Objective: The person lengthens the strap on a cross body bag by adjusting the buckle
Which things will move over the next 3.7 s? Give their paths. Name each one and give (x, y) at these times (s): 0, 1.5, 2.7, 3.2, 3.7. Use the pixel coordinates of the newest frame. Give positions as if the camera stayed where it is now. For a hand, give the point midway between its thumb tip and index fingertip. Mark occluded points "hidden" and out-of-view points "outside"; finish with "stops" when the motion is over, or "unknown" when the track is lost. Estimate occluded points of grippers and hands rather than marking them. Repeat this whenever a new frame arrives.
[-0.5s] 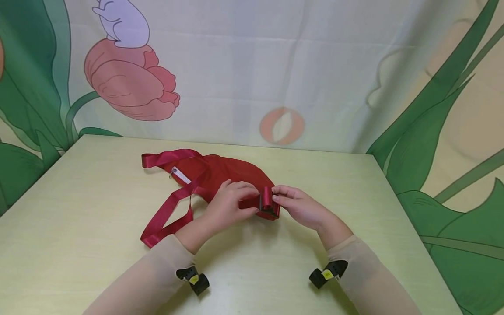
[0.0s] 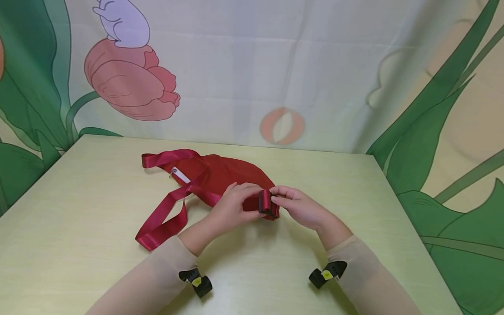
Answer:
red cross body bag with strap: (230, 175) (237, 177) (285, 173) (285, 172) (256, 166)
left hand: (264, 201) (229, 217) unknown
right hand: (267, 196) (283, 215) (331, 201) (322, 205) (342, 207)

